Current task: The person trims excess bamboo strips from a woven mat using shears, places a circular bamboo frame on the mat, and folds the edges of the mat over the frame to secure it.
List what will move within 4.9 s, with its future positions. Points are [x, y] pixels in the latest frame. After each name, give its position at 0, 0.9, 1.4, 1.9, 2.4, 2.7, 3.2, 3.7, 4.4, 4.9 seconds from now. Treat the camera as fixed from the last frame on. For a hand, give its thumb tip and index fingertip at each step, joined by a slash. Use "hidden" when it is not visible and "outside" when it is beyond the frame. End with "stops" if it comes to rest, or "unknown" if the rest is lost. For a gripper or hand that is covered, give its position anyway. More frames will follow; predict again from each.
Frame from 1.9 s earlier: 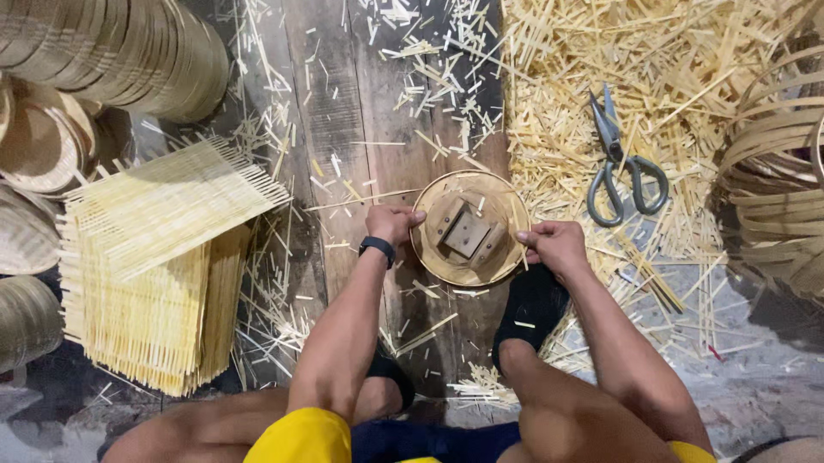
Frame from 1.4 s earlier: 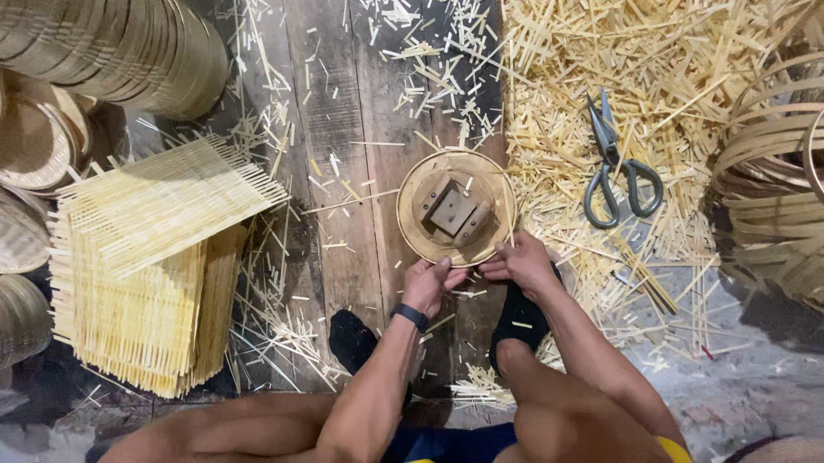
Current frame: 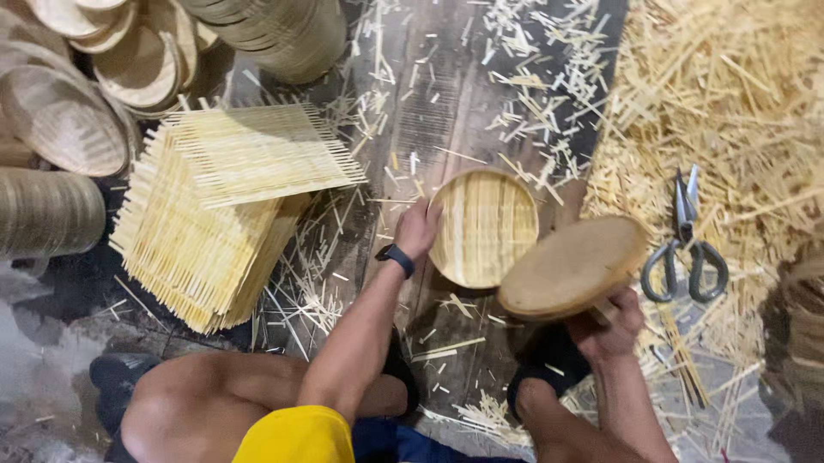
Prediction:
round wooden mold with handle: [572, 268] [494, 235] hidden hidden hidden hidden hidden hidden hidden hidden
round woven bamboo tray: [482, 228] hidden hidden hidden hidden outside outside outside hidden hidden
square woven bamboo mat: [264, 154] [264, 154] [466, 205] [499, 222] [505, 212] [498, 228] stops
thin bamboo hoop: outside outside outside outside outside outside [513, 286] [523, 342] [519, 222] [506, 211]
left hand: [438, 206]/[433, 205] [413, 202]/[399, 213] [463, 258]/[461, 248] [439, 218]/[414, 205] [443, 216]/[433, 204] [414, 190]/[377, 172] [449, 164]/[481, 156] [440, 207]/[464, 263] [399, 168]/[410, 189] [407, 155]/[415, 179]
right hand: [614, 284]/[585, 257] [532, 264]/[531, 250] [596, 243]/[583, 241] [550, 236]/[562, 234] [643, 233]/[678, 223] outside [585, 435]/[585, 390] [457, 281]/[461, 271] [638, 215]/[587, 219] [612, 216]/[577, 203]

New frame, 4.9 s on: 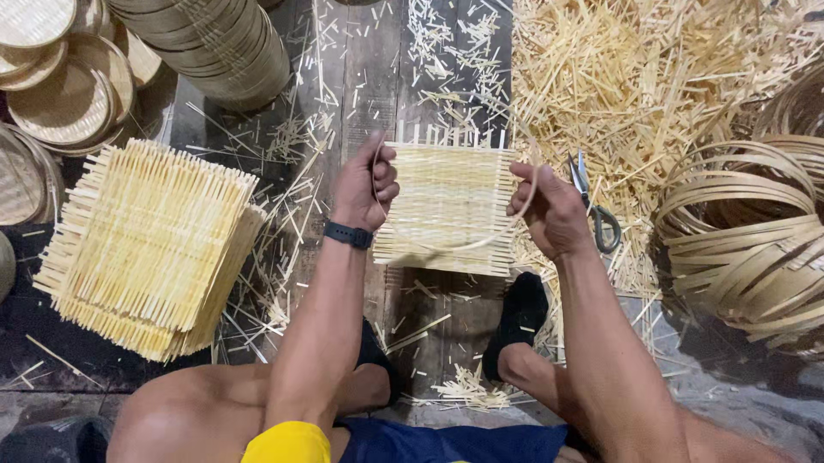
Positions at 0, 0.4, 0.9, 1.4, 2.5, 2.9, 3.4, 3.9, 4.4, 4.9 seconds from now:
square woven bamboo mat: [447, 207] [447, 207] [447, 207] [447, 207] [459, 193] [460, 191] [452, 192] [446, 199] [453, 225] [456, 225]
thin bamboo hoop: [455, 190] [449, 210] [448, 215] [448, 216] [454, 199] [454, 196] [452, 193] [447, 196] [452, 201] [458, 206]
left hand: [378, 134]/[386, 155] [393, 197]/[390, 195] [397, 209]/[391, 209] [399, 215]/[392, 214] [449, 160]/[450, 155] [452, 153]/[452, 153] [451, 148]/[451, 151] [459, 157]/[453, 155] [428, 249]/[450, 240] [476, 236]/[421, 198]
right hand: [545, 163]/[514, 167] [500, 210]/[506, 196] [501, 217]/[506, 210] [500, 218]/[506, 209] [420, 256]/[423, 212] [419, 254]/[422, 211] [469, 179]/[487, 162] [484, 156]/[481, 164] [628, 236]/[635, 241] [571, 251]/[597, 235]

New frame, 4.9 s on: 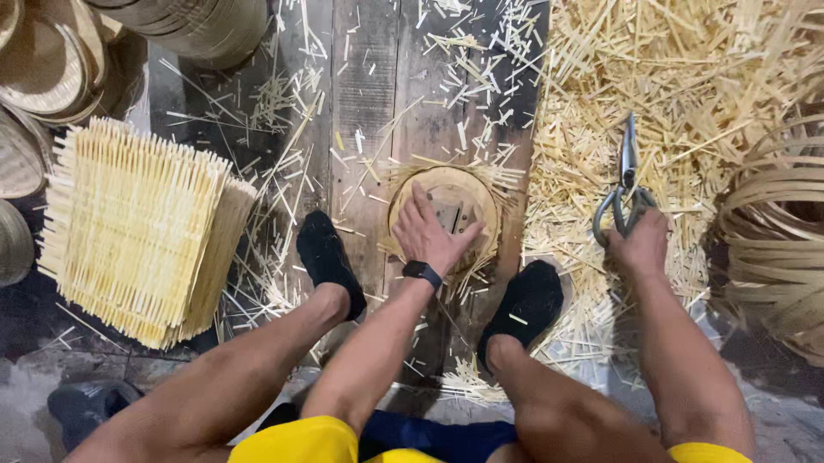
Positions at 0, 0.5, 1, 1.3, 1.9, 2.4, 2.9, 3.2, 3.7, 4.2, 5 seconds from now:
round wooden mold with handle: [444, 216] [457, 205] [462, 203] [468, 206] [463, 212] [471, 212] [469, 224] [465, 228] [468, 222] [457, 222] [460, 228]
square woven bamboo mat: [448, 216] [460, 205] [464, 206] [468, 206] [463, 211] [469, 211] [469, 223] [466, 228] [469, 222] [457, 222] [460, 228]
thin bamboo hoop: [454, 198] [457, 205] [462, 205] [468, 207] [463, 214] [469, 212] [468, 223] [465, 228] [468, 222] [457, 222] [460, 228]
large metal shears: [627, 183] [612, 236] [540, 196] [536, 188] [545, 194] [544, 187] [526, 188] [522, 194] [527, 185] [534, 194] [535, 196]
left hand: [477, 225]/[411, 180] [480, 232]/[461, 163] [497, 218]/[468, 166] [495, 233]/[481, 173] [498, 215]/[446, 172] [500, 228]/[487, 187] [485, 255]/[501, 219] [470, 268]/[497, 239] [495, 253]/[462, 189] [474, 254]/[464, 184] [481, 258]/[494, 210]
right hand: [606, 233]/[644, 213] [585, 255]/[606, 256] [546, 216]/[574, 208] [545, 210]/[573, 206] [557, 207]/[583, 197] [554, 210]/[587, 192] [568, 194]/[575, 195] [554, 191]/[566, 190] [559, 211]/[567, 192] [558, 213]/[577, 207] [556, 211]/[576, 204]

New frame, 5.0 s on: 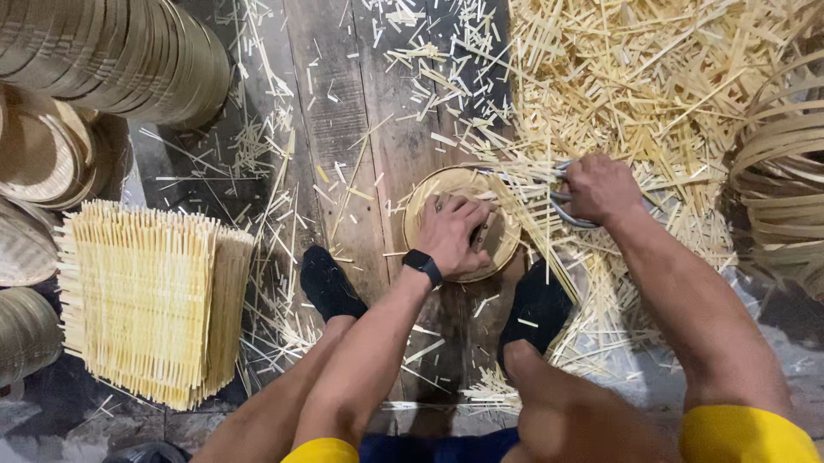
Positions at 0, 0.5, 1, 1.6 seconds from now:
large metal shears: [534, 180] [563, 156] [638, 147] [638, 147]
left hand: [486, 255]/[491, 203] [471, 263]/[491, 222] [434, 149]/[428, 148] [446, 157]/[436, 154]
right hand: [560, 190]/[581, 178] [581, 169]/[580, 164] [536, 211]/[539, 211] [516, 210]/[525, 213]

